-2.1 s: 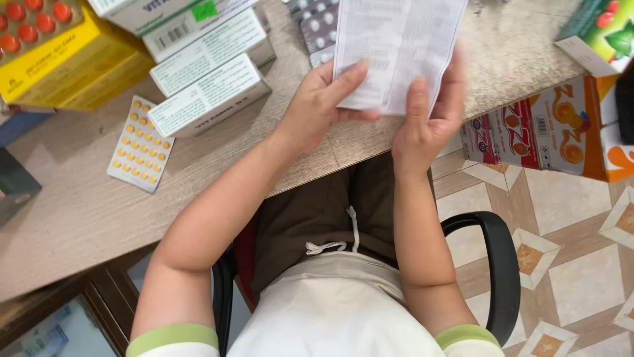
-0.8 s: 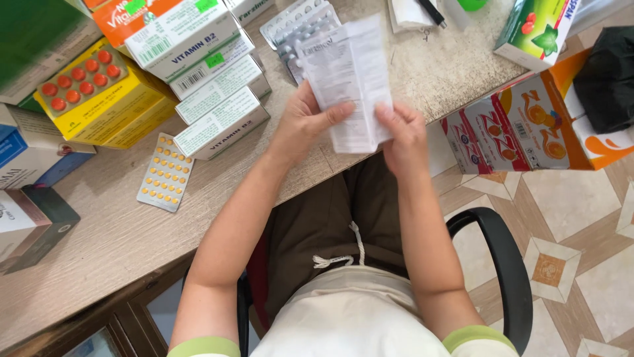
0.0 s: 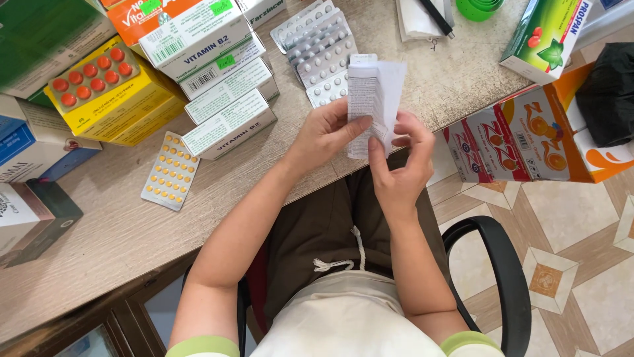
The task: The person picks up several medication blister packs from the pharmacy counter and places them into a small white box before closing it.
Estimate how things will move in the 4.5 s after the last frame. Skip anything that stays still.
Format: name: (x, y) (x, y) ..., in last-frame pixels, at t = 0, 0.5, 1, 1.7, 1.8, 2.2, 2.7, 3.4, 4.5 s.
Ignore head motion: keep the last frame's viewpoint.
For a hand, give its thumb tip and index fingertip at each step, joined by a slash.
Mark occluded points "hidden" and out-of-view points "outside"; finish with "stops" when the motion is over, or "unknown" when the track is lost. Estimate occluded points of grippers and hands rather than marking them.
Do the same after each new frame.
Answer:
white folded instruction leaflet: (374, 107) (382, 130) (403, 102) (381, 86) (376, 86) (374, 86) (393, 71) (384, 76) (382, 86)
left hand: (365, 125)/(373, 108) (369, 141)/(380, 113) (362, 125)/(373, 102) (376, 128)/(364, 76) (359, 113)/(344, 69) (347, 100)/(349, 86) (343, 100)/(345, 88) (365, 108)/(360, 72) (356, 93)/(324, 52)
right hand: (373, 134)/(399, 121) (375, 137)/(382, 120) (404, 100)/(409, 91) (387, 82)/(390, 59) (381, 85)/(385, 69) (367, 90)/(367, 80) (386, 77)/(385, 69) (371, 96)/(372, 85) (382, 59)/(377, 51)

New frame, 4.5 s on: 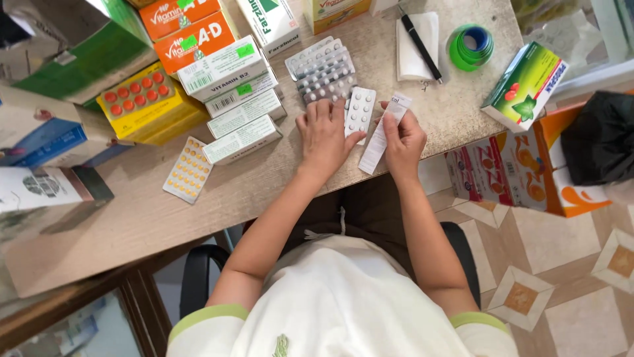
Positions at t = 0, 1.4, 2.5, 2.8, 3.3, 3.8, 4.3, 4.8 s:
white folded instruction leaflet: (384, 134) (379, 136) (370, 128) (369, 129) (369, 131) (368, 129) (372, 154) (358, 179)
small white and green Farzincol box: (269, 20) (269, 20) (269, 20) (269, 20) (245, 5) (300, 46) (312, 150) (323, 168)
green-checkered blister pack of white pills: (360, 115) (332, 124) (326, 121) (330, 120) (345, 124) stops
left hand: (363, 135)/(342, 101) (330, 150)/(310, 126) (333, 134)/(328, 113) (331, 103)/(318, 79) (271, 25)/outside (334, 95)/(267, 71) (324, 164)/(287, 163) (330, 181)/(291, 148)
right hand: (387, 115)/(384, 106) (384, 137)/(365, 126) (344, 123)/(348, 103) (346, 125)/(346, 103) (351, 128)/(347, 96) (347, 127)/(345, 95) (348, 154)/(356, 117) (329, 185)/(330, 144)

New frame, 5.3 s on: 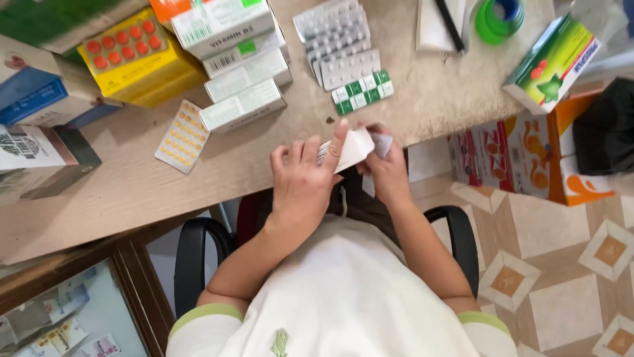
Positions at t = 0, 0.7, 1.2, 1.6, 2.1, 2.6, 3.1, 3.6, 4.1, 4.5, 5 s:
white folded instruction leaflet: (376, 159) (354, 204) (453, 145) (388, 139) (390, 131) (395, 161) (377, 171) (412, 126) (417, 95) (400, 122) (384, 146)
small white and green Farzincol box: (345, 151) (349, 172) (312, 137) (314, 131) (291, 126) stops
green-checkered blister pack of white pills: hidden hidden (423, 104) (372, 93) (364, 97) (357, 94) stops
left hand: (337, 179)/(342, 128) (338, 186)/(368, 157) (304, 160)/(283, 125) (311, 156)/(286, 123) (297, 168)/(258, 146) (369, 182)/(363, 163) (356, 189)/(358, 182) (356, 185)/(354, 180) (340, 186)/(338, 179) (357, 178)/(352, 152) (365, 170)/(363, 142)
right hand: (364, 148)/(362, 129) (353, 162)/(342, 156) (439, 119)/(442, 107) (361, 124)/(372, 99) (355, 130)/(368, 91) (422, 125)/(386, 112) (398, 174)/(384, 155) (414, 129)/(417, 125) (424, 88)/(431, 84) (402, 132)/(404, 126) (378, 162)/(382, 162)

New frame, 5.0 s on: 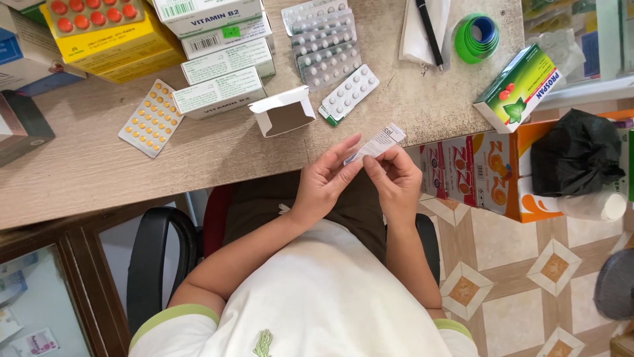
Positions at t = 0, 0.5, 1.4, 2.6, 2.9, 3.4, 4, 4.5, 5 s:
white folded instruction leaflet: (376, 145) (370, 152) (377, 164) (382, 153) (414, 86) (404, 64) stops
green-checkered blister pack of white pills: (329, 117) (329, 117) (329, 117) (329, 117) (329, 117) (329, 117) (329, 117) (370, 92) (380, 139)
green-checkered blister pack of white pills: (350, 92) (350, 92) (350, 92) (350, 92) (350, 92) (350, 92) (374, 86) (412, 123) (411, 134)
left hand: (356, 167)/(357, 138) (354, 167)/(349, 127) (349, 170)/(349, 169) (372, 153)/(368, 139) (350, 146)/(356, 135) (347, 151)/(354, 140) (347, 151)/(352, 138) (381, 144)/(377, 99) (351, 125)/(357, 108)
right hand: (369, 160)/(373, 161) (362, 168)/(366, 166) (380, 163)/(377, 158) (401, 144)/(399, 145) (427, 83)/(450, 65) (420, 105)/(427, 96) (363, 94)/(394, 75) (411, 123)/(440, 108) (415, 133)/(439, 117)

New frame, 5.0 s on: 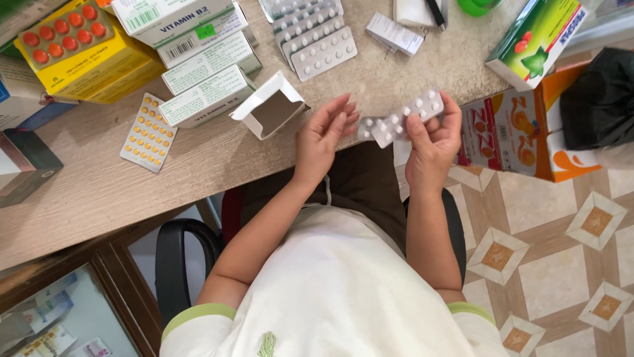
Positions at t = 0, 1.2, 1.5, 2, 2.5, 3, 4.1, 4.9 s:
green-checkered blister pack of white pills: (374, 128) (393, 158) (393, 146) (381, 144) (380, 140) (375, 143) (374, 148) (370, 157)
green-checkered blister pack of white pills: (407, 118) (434, 153) (455, 174) (427, 173) (420, 165) (402, 167) (376, 167) (390, 147)
left hand: (345, 116)/(349, 97) (376, 159)/(386, 145) (352, 133)/(386, 125) (346, 139)/(373, 121) (351, 141)/(373, 115) (350, 148)/(364, 122) (359, 172)/(360, 131) (376, 174)/(382, 155)
right hand: (414, 115)/(440, 94) (439, 153)/(449, 130) (464, 176)/(458, 140) (458, 164)/(422, 119) (450, 159)/(422, 114) (413, 171)/(407, 141) (384, 169)/(391, 153) (394, 165)/(395, 164)

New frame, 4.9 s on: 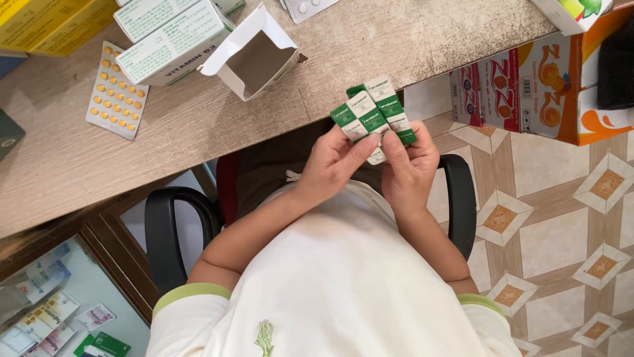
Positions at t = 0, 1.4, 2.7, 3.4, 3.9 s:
green-checkered blister pack of white pills: (360, 127) (379, 121) (436, 135) (420, 110) (401, 81)
green-checkered blister pack of white pills: (388, 114) (414, 113) (472, 159) (461, 115) (434, 77)
left hand: (373, 146)/(380, 123) (376, 137)/(388, 116) (433, 149)/(445, 138) (409, 120)/(422, 103) (388, 92)/(398, 70)
right hand: (394, 135)/(396, 133) (390, 143)/(400, 118) (452, 182)/(457, 159) (432, 137)/(446, 115) (407, 102)/(416, 74)

